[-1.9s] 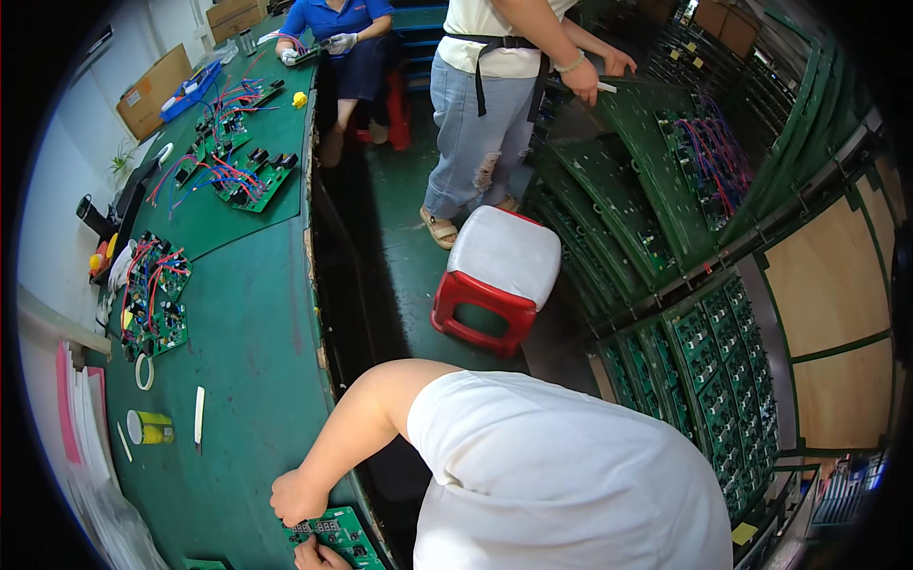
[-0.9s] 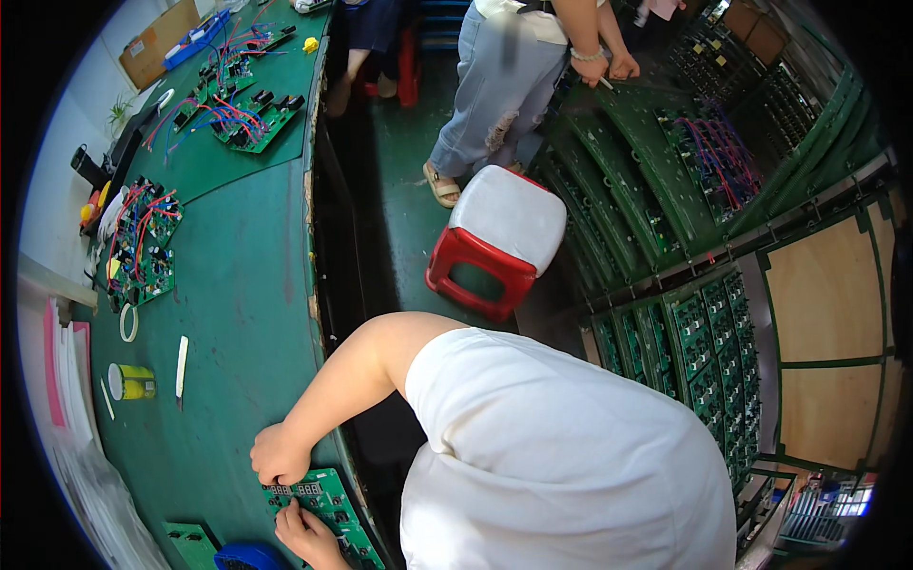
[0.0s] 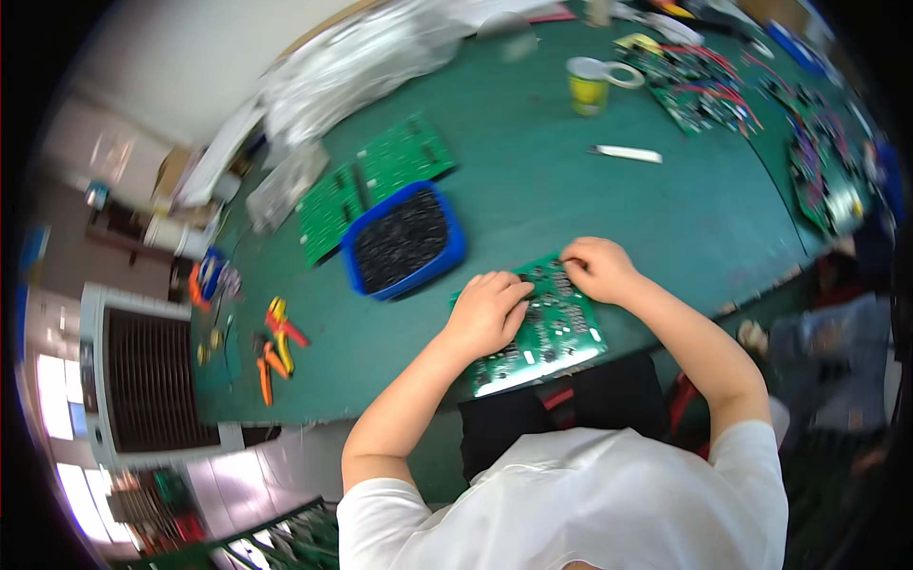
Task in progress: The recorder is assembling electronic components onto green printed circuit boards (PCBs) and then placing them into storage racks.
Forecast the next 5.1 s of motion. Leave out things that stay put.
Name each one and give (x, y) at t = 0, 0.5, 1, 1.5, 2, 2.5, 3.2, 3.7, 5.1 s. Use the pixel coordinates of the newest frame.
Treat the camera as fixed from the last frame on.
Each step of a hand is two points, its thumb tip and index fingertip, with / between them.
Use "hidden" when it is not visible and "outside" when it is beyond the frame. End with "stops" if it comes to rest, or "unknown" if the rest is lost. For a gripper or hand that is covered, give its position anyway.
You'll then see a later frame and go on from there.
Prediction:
left hand: (524, 306)/(529, 289) (396, 254)/(391, 251) (399, 249)/(392, 246) (386, 250)/(379, 251) (383, 239)/(378, 240) (508, 296)/(511, 287) (551, 337)/(547, 335) (540, 332)/(538, 330) (416, 256)/(414, 255)
right hand: (567, 268)/(565, 263) (413, 254)/(416, 251) (409, 258)/(408, 246) (403, 253)/(404, 252) (511, 228)/(510, 225) (575, 296)/(572, 293) (572, 299)/(573, 296) (558, 293)/(563, 291) (447, 233)/(444, 224)

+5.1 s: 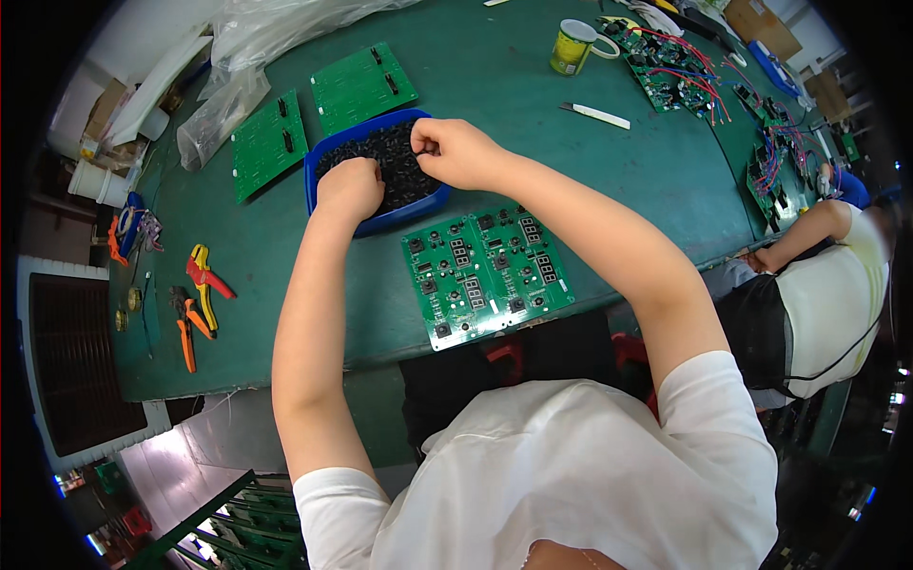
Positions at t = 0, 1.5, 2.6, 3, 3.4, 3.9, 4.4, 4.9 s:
left hand: (377, 185)/(373, 184) (454, 306)/(453, 301) (388, 235)/(385, 241) (375, 184)/(370, 183) (369, 195)/(377, 191) (369, 176)/(371, 177) (358, 182)/(358, 180) (363, 184)/(363, 178)
right hand: (423, 160)/(421, 150) (570, 247)/(569, 245) (479, 249)/(480, 245) (486, 245)/(482, 235) (481, 253)/(482, 243) (478, 250)/(481, 248) (561, 229)/(552, 220) (546, 262)/(544, 254)

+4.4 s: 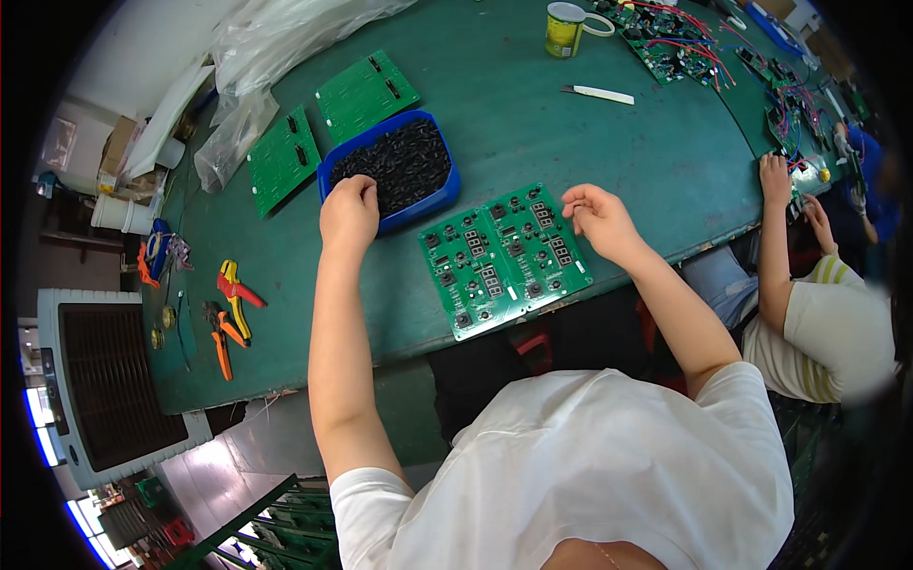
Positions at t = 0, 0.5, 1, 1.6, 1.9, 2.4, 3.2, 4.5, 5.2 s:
left hand: (369, 186)/(369, 184) (373, 187)/(373, 181) (488, 255)/(490, 248) (492, 255)/(494, 250) (488, 254)/(486, 251) (483, 258)/(481, 256) (388, 188)/(385, 186) (475, 298)/(473, 297) (369, 175)/(364, 171)
right hand: (573, 212)/(563, 203) (559, 246)/(557, 237) (564, 255)/(560, 247) (561, 267)/(559, 266) (559, 264)/(556, 259) (553, 260)/(552, 258) (525, 237)/(530, 237) (429, 165)/(430, 154) (588, 245)/(592, 243)

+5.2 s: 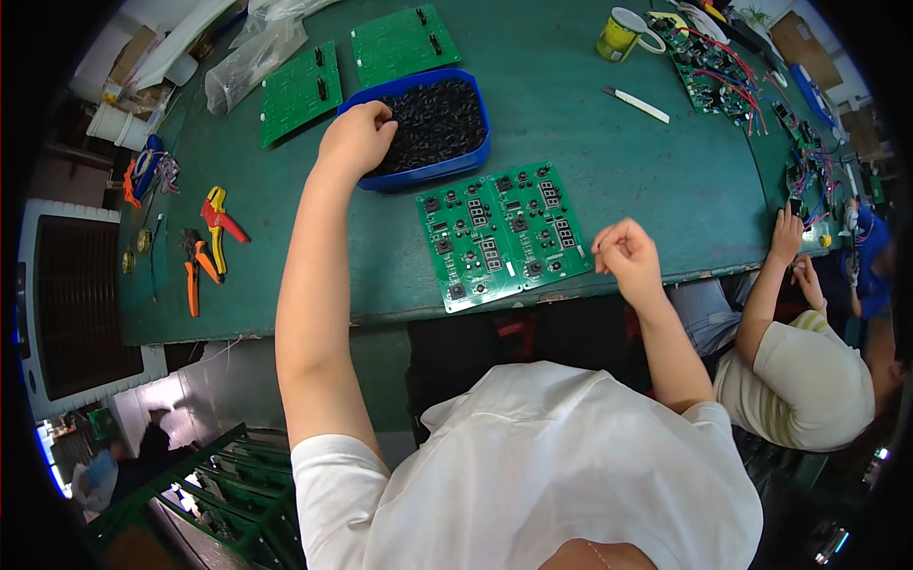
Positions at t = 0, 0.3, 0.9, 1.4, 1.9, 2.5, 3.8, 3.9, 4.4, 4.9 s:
left hand: (391, 124)/(386, 119) (399, 130)/(395, 124) (389, 112)/(384, 107) (444, 278)/(441, 270) (489, 306)/(491, 302) (490, 305)/(490, 299) (475, 311)/(487, 297) (473, 315)/(487, 303) (475, 320)/(479, 309) (461, 326)/(427, 292)
right hand: (600, 244)/(605, 243) (572, 275)/(574, 268) (584, 276)/(585, 271) (568, 280)/(570, 273) (567, 277)/(570, 271) (567, 278)/(570, 273) (566, 282)/(565, 274) (569, 288)/(568, 280) (568, 291)/(567, 282) (582, 292)/(589, 268)

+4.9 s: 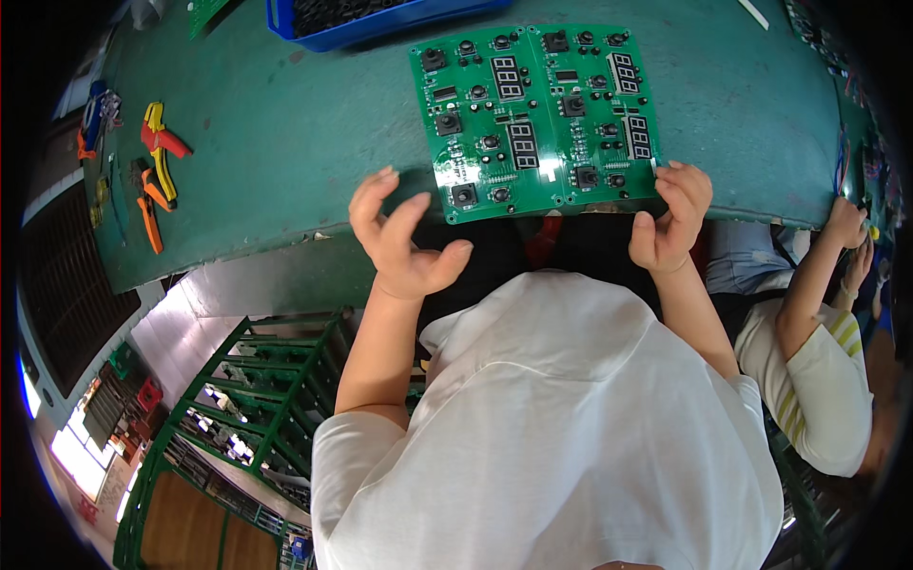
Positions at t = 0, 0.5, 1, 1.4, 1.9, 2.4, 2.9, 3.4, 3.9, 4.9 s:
left hand: (470, 242)/(420, 194) (488, 215)/(502, 194) (488, 212)/(499, 196) (492, 210)/(497, 190) (525, 233)/(476, 146) (518, 221)/(486, 138) (506, 199)/(439, 92) (514, 170)/(472, 91) (491, 143)/(445, 81) (467, 171)/(439, 140)
right hand: (640, 209)/(658, 181) (612, 205)/(629, 178) (616, 198)/(614, 177) (617, 198)/(615, 177) (614, 196)/(617, 173) (611, 214)/(631, 168) (594, 179)/(611, 122) (619, 148)/(631, 85) (633, 98)/(632, 74) (619, 89)/(618, 85)

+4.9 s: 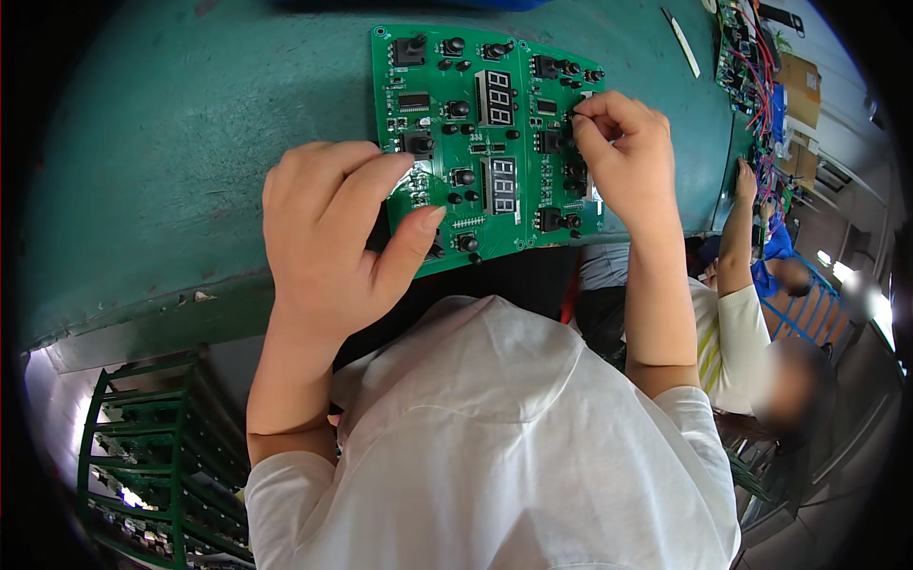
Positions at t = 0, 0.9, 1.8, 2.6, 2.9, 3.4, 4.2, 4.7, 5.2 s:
left hand: (437, 210)/(407, 163) (432, 205)/(404, 159) (481, 143)/(449, 43) (389, 72)/(381, 30) (339, 102)/(335, 75) (379, 128)/(359, 91) (389, 142)/(368, 97) (393, 149)/(365, 102) (388, 142)/(372, 88)
right hand: (580, 123)/(579, 118) (589, 121)/(586, 116) (614, 119)/(612, 111) (611, 131)/(609, 121) (608, 103)/(607, 89) (488, 54)/(480, 45) (510, 45)/(493, 31) (531, 89)/(489, 55) (618, 105)/(600, 78)

